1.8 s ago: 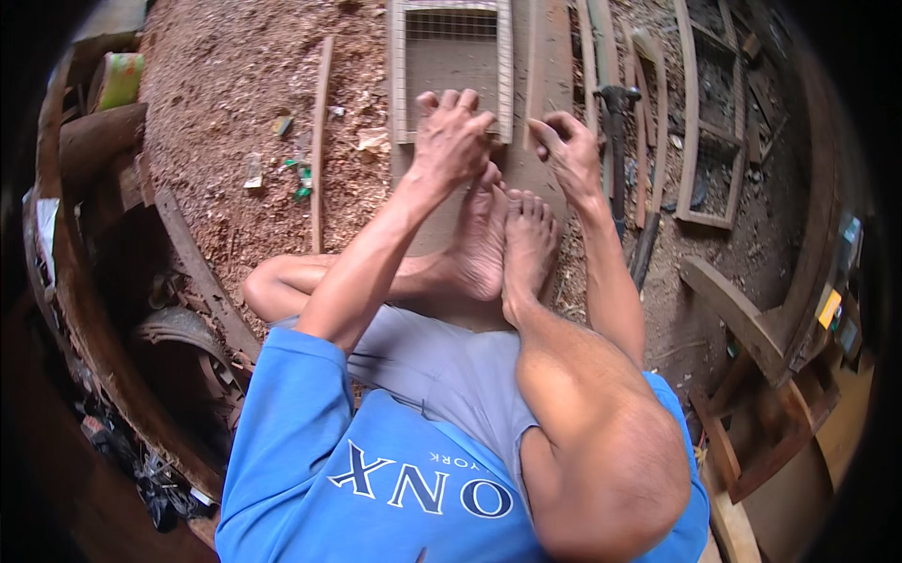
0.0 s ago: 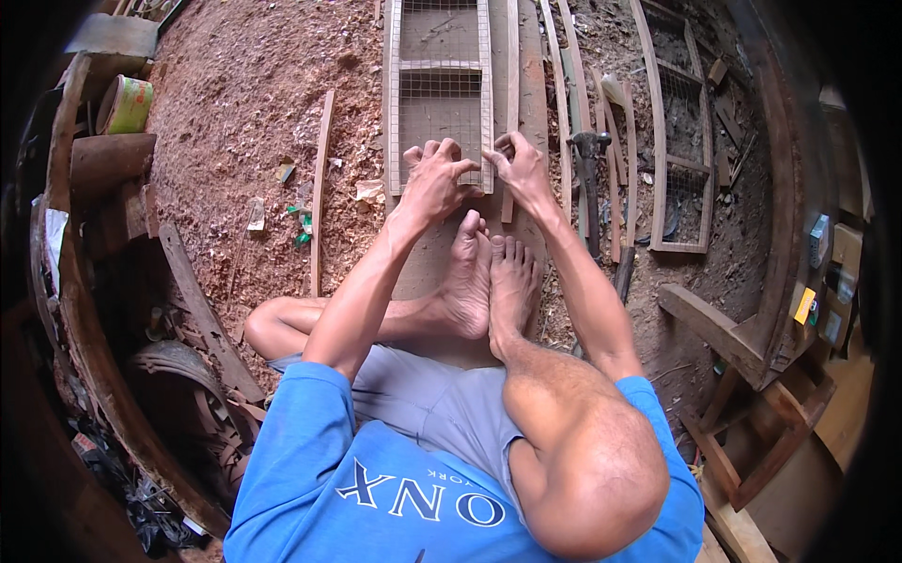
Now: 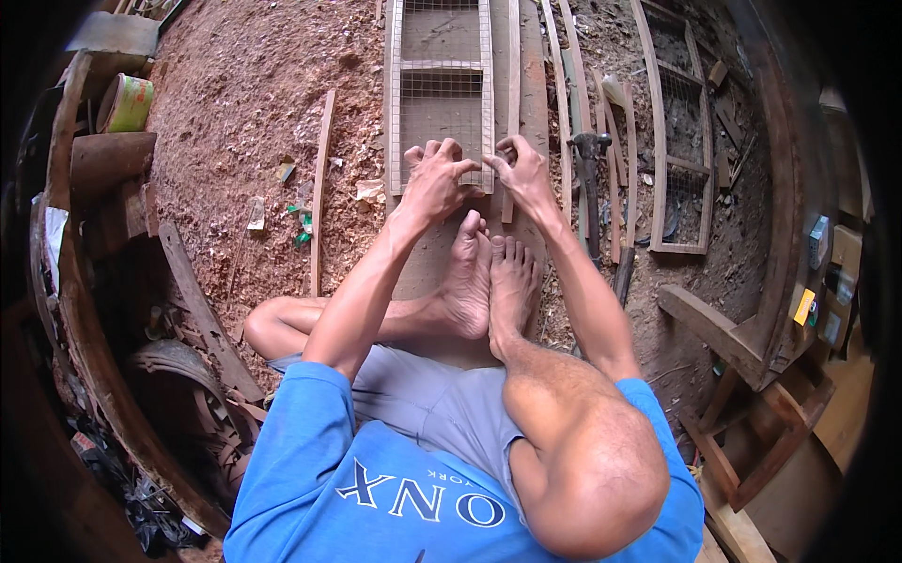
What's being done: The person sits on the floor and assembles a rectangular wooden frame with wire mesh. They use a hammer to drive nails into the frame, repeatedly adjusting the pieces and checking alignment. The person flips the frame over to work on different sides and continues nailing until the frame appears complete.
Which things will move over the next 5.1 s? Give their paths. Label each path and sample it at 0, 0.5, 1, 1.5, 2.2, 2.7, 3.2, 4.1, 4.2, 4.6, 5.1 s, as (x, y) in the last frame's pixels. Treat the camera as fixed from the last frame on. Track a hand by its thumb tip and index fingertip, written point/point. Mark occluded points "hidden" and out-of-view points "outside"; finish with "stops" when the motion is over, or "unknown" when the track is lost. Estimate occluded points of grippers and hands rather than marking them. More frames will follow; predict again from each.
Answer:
thin wooden strip: (514, 49) (514, 49) (514, 49) (514, 49) (514, 49) (514, 49) (517, 35) (486, 25) stops
left hand: (481, 194)/(479, 169) (475, 188)/(478, 165) (480, 191)/(481, 165) (467, 175)/(469, 138) (483, 181)/(481, 140) stops
right hand: (489, 157)/(500, 150) (491, 182)/(491, 157) (493, 185)/(488, 161) (493, 182)/(488, 160) (535, 174)/(533, 167) (509, 166)/(523, 168) (511, 155)/(519, 142) (488, 130)/(493, 123) stops

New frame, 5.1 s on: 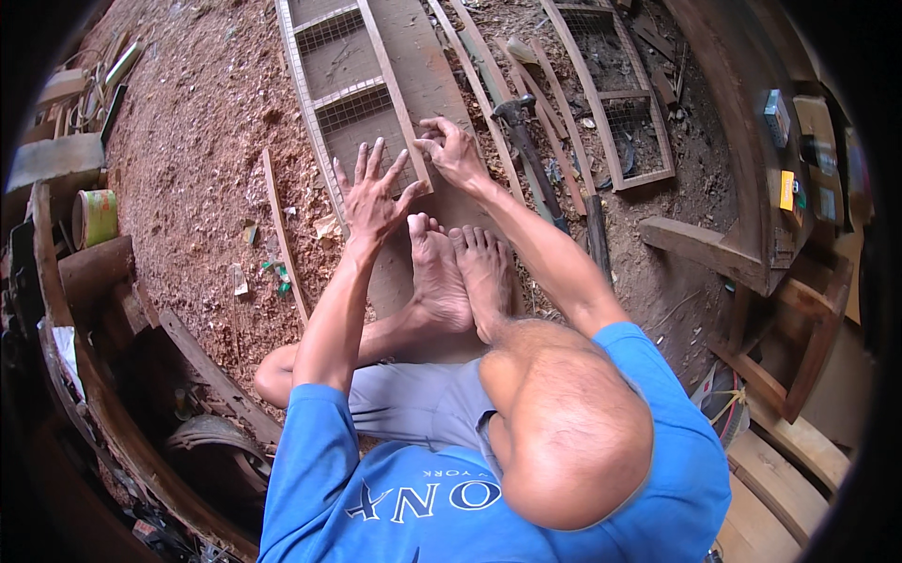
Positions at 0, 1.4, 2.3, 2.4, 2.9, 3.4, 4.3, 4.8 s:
right hand: (419, 142)/(423, 133) (432, 188)/(433, 181) (439, 194)/(432, 188) (439, 192)/(431, 185) (480, 168)/(472, 157) (458, 184)/(463, 182) (445, 177)/(442, 171) (446, 177)/(434, 170)

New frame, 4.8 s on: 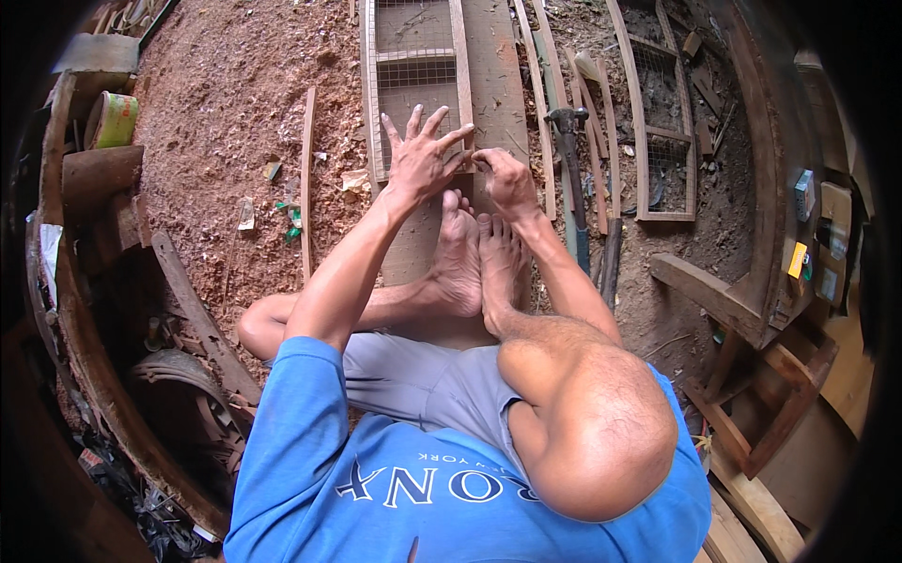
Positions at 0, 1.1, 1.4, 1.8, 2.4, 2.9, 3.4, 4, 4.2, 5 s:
claw hammer: (571, 155) (571, 155) (571, 155) (571, 155) (571, 155) (571, 155) (572, 154) (537, 183) (518, 190) (520, 189)
left hand: (470, 157)/(470, 129) (465, 172)/(469, 157) (468, 171)/(468, 160) (469, 170)/(465, 158) (468, 169)/(468, 157) (467, 170)/(470, 159) (472, 169)/(470, 162) (470, 169)/(471, 164) (470, 168)/(471, 162) (470, 166)/(475, 147)
right hand: (488, 163)/(477, 153) (481, 162)/(472, 154) (483, 164)/(474, 155) (484, 164)/(473, 154) (488, 171)/(476, 155) (481, 176)/(472, 160) (576, 175)/(591, 168) (554, 215)/(548, 197) (533, 221)/(534, 195) (535, 226)/(540, 196)

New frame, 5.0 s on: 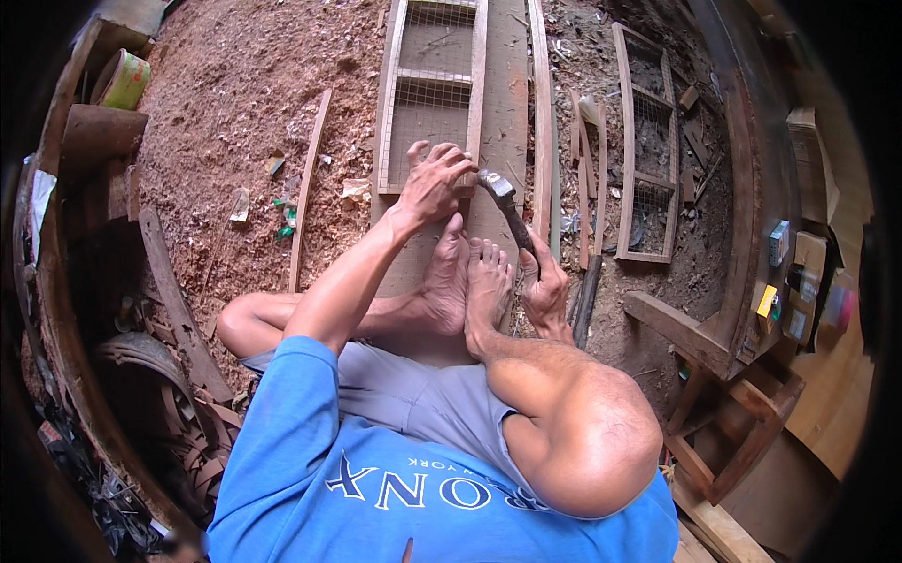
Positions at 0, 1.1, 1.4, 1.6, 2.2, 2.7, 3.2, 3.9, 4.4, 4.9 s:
claw hammer: (514, 218) (515, 220) (511, 217) (506, 219) (519, 221) (505, 224) (502, 219) (508, 212) (541, 246) (584, 219)
left hand: (468, 191)/(475, 173) (469, 193)/(474, 177) (466, 203)/(474, 176) (468, 204)/(475, 176) (467, 198)/(476, 174) (470, 201)/(477, 173) (468, 199)/(472, 150) (469, 200)/(472, 148) (452, 197)/(455, 157) (389, 175)/(373, 168)
right hand: (526, 254)/(533, 227) (536, 426)/(523, 396) (520, 391)/(505, 358) (518, 340)/(510, 313) (508, 266)/(509, 245) (513, 254)/(516, 233) (516, 251)/(522, 228) (512, 238)/(516, 215) (535, 266)/(543, 251) (568, 245)/(581, 230)

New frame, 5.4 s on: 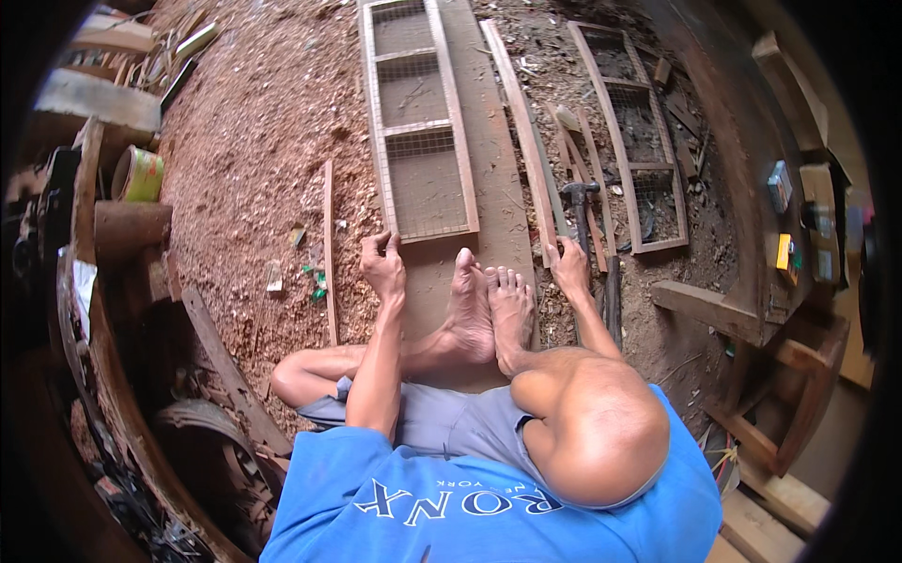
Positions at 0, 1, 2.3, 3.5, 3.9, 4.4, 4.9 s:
wooden frame with wire mesh: (411, 91) (414, 98) (412, 92) (398, 113) (422, 185) (424, 221) (407, 216)
thin wooden strip: (451, 87) (451, 93) (449, 85) (435, 120) (437, 218) (430, 258) (412, 256)
left hand: (395, 235)/(388, 236) (393, 240)/(389, 234) (387, 169)/(386, 143) (345, 183)/(347, 187) (320, 207)/(319, 207) (322, 210)/(337, 192) (310, 189)/(315, 169)
right hand: (550, 245)/(558, 237) (461, 221)/(481, 191) (460, 219)/(473, 177) (436, 245)/(434, 233) (562, 137)/(564, 126) (537, 147)/(537, 143) (539, 164)/(539, 167)

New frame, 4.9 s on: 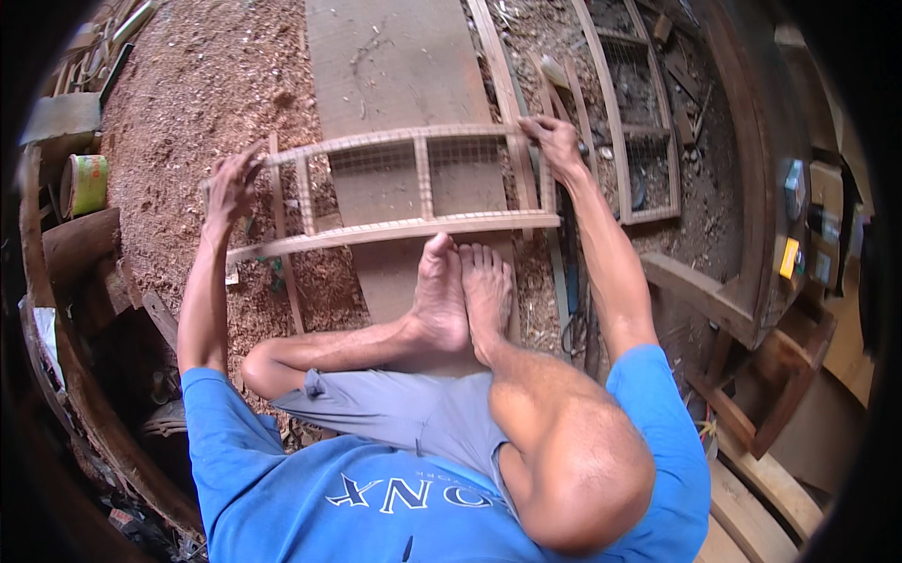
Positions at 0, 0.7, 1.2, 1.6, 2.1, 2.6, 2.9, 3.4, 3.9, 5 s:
wooden frame with wire mesh: (366, 184) (330, 169) (327, 169) (324, 171) (326, 169) (325, 170) (325, 170) (325, 170) (325, 170) (296, 176)
thin wooden strip: (375, 231) (336, 215) (332, 212) (331, 212) (334, 213) (331, 211) (331, 211) (331, 211) (331, 211) (311, 213)
left hand: (256, 166)/(259, 143) (462, 216)/(465, 206) (456, 211)/(462, 203) (456, 215)/(469, 195) (453, 220)/(475, 194) (451, 220)/(472, 195) (454, 215)/(475, 193) (462, 214)/(476, 196) (457, 219)/(481, 196) (417, 196)/(447, 171)
right hand: (519, 122)/(518, 124) (473, 102)/(474, 106) (470, 102)/(471, 107) (472, 104)/(473, 108) (475, 101)/(476, 106) (474, 101)/(477, 108) (475, 102)/(478, 106) (486, 99)/(489, 101) (509, 117)/(523, 103) (474, 170)/(483, 164)

